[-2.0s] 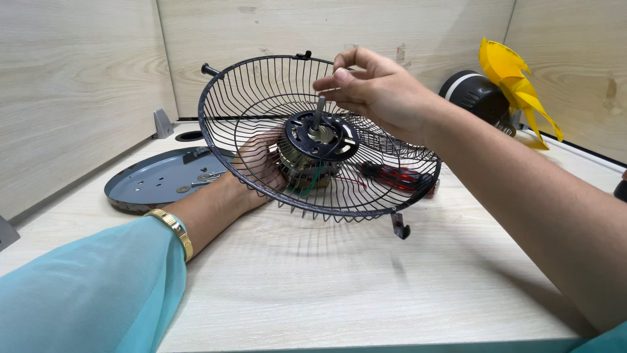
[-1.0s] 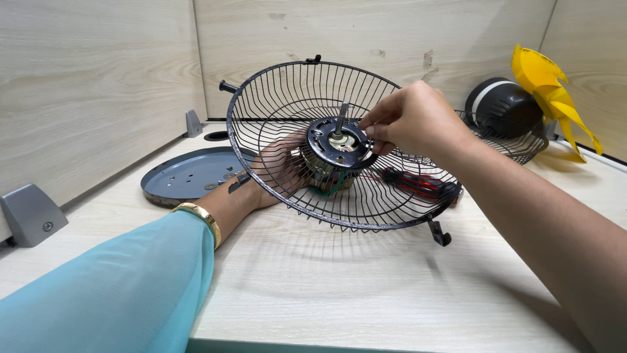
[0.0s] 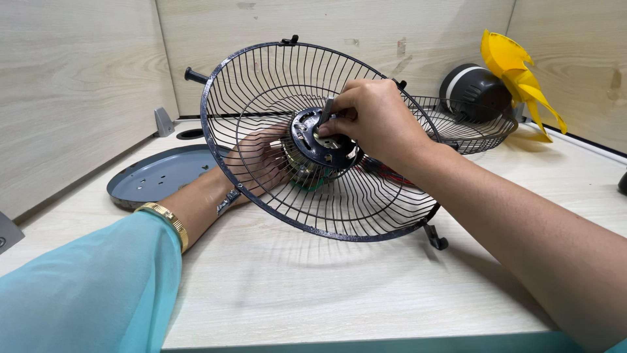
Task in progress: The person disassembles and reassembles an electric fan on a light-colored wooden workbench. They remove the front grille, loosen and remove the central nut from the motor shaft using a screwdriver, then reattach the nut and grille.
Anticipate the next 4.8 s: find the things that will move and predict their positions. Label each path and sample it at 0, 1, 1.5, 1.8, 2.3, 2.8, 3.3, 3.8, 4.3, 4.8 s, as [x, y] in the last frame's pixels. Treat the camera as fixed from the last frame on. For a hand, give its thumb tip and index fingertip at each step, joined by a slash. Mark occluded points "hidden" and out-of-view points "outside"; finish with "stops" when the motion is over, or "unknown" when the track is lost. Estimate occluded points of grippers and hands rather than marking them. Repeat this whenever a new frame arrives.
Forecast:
black wire fan grille with clips: [322, 141] [322, 142] [329, 133] [327, 135] [336, 136] [340, 138] [338, 136] [341, 136] [340, 142] [339, 143]
metal fan motor with shaft: [312, 161] [313, 161] [317, 159] [318, 160] [324, 162] [325, 163] [324, 161] [325, 161] [319, 160] [320, 160]
left hand: [282, 123]/[301, 136] [284, 122]/[305, 133] [289, 123]/[307, 133] [288, 126]/[305, 137] [294, 126]/[311, 134] [297, 126]/[302, 103] [302, 124]/[308, 108] [299, 122]/[275, 80] [289, 125]/[271, 85] [283, 107]/[271, 90]
right hand: [324, 130]/[328, 114] [334, 128]/[340, 108] [339, 108]/[338, 100] [334, 112]/[319, 103] [331, 122]/[330, 103] [335, 117]/[338, 100] [334, 113]/[334, 98] [341, 114]/[326, 104] [343, 122]/[327, 108] [349, 143]/[325, 108]

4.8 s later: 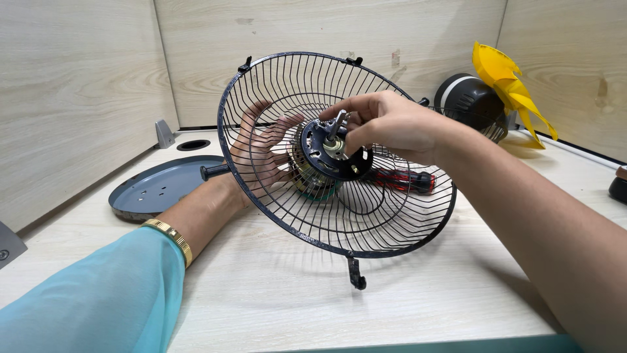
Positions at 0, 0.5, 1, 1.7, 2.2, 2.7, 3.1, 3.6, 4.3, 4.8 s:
black wire fan grille with clips: [336, 153] [334, 156] [333, 152] [330, 152] [329, 151] [327, 151] [334, 159] [354, 171] [360, 161] [345, 150]
left hand: [280, 119]/[269, 103] [278, 117]/[294, 108] [290, 127]/[302, 111] [272, 114]/[285, 102] [230, 49]/[301, 96] [223, 61]/[297, 93] [229, 64]/[303, 100] [293, 107]/[322, 121] [324, 171]/[326, 131] [312, 142]/[317, 137]
right hand: [346, 154]/[322, 120] [353, 194]/[338, 118] [353, 184]/[334, 114] [350, 185]/[329, 112] [350, 182]/[331, 114] [350, 184]/[321, 109] [375, 85]/[356, 82] [351, 86]/[343, 84] [362, 80]/[347, 77] [339, 134]/[337, 120]

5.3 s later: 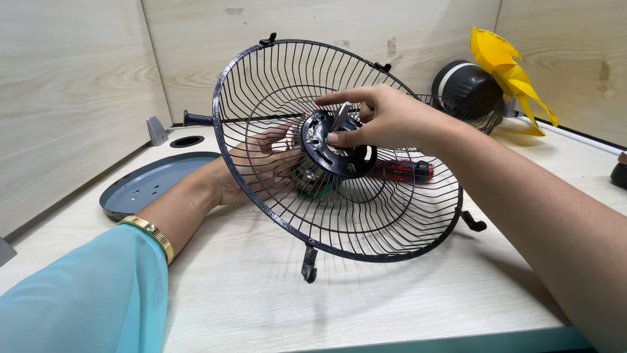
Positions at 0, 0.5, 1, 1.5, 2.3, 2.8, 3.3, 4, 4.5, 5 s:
black wire fan grille with clips: [338, 149] [327, 147] [330, 143] [329, 144] [326, 143] [325, 143] [322, 138] [337, 142] [320, 144] [317, 150]
metal fan motor with shaft: [319, 167] [313, 165] [316, 165] [316, 166] [310, 166] [307, 167] [307, 166] [306, 149] [293, 151] [293, 151]
left hand: [296, 151]/[301, 135] [285, 139]/[298, 138] [292, 136]/[306, 140] [285, 133]/[301, 138] [198, 61]/[289, 102] [264, 101]/[285, 141] [292, 119]/[302, 143] [284, 126]/[293, 129] [279, 130]/[282, 116] [291, 171]/[281, 142]
right hand: [329, 144]/[321, 103] [307, 153]/[316, 103] [307, 147]/[315, 97] [306, 147]/[315, 101] [305, 149]/[303, 99] [306, 153]/[293, 102] [300, 142]/[299, 104] [312, 134]/[307, 112] [326, 135]/[310, 124] [316, 104]/[305, 105]

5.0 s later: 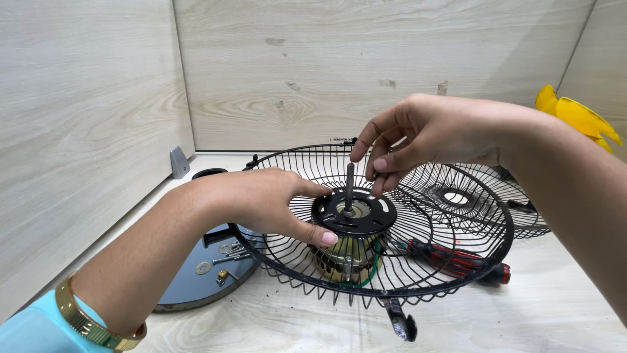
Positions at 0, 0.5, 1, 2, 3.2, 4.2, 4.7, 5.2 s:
small brass screw: hidden [343, 165] [345, 170] [351, 149] [334, 211] stops
left hand: [334, 248]/[318, 195] [330, 230]/[314, 187] [325, 232]/[310, 186] [334, 235]/[317, 187] [338, 238]/[317, 199] [335, 239]/[319, 196] [338, 239]/[321, 187] [332, 233]/[315, 189]
right hand: [372, 170]/[354, 164] [340, 162]/[327, 143] [338, 168]/[339, 148] [348, 145]/[344, 123] [332, 206]/[328, 172] [331, 208]/[327, 179] [329, 212]/[330, 184] [518, 63]/[516, 56]

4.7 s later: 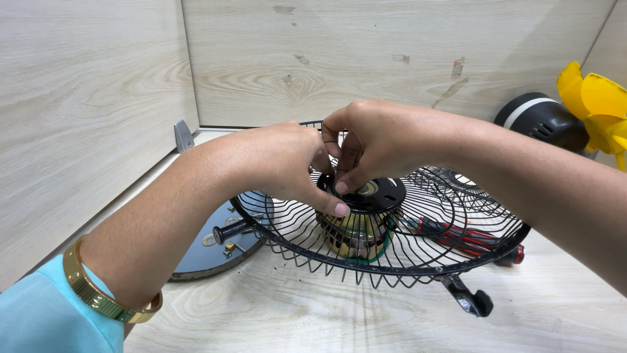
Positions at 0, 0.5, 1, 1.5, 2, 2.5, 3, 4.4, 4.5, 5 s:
black wire fan grille with clips: [370, 198] [369, 193] [360, 192] [362, 189] stops
red and black screwdriver: [458, 237] [458, 237] [459, 240] [510, 198] outside [394, 45] [376, 58] [359, 67] stops
left hand: [343, 222]/[326, 170] [337, 217]/[320, 172] [330, 215]/[315, 172] [331, 214]/[315, 170] stops
right hand: [334, 195]/[336, 166] [538, 42]/[536, 35] [495, 251]/[497, 230] [521, 187]/[518, 194] outside outside outside outside outside outside

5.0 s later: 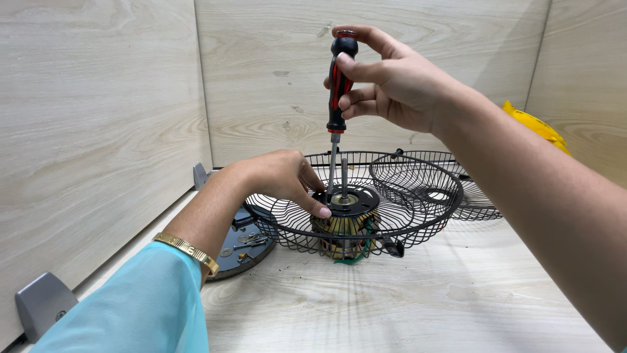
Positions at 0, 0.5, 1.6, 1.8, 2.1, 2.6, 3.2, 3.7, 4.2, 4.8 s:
red and black screwdriver: [337, 109] [335, 109] [348, 112] [352, 114] [356, 114] [349, 113] [348, 113] [346, 113] [342, 111] [341, 110]
right hand: [341, 61]/[339, 34] [334, 57]/[331, 31] [359, 59]/[358, 34] [362, 62]/[360, 40] [371, 60]/[371, 42] [366, 59]/[368, 36] [366, 55]/[364, 38] [354, 60]/[354, 46] [353, 65]/[355, 46] [346, 73]/[346, 50]

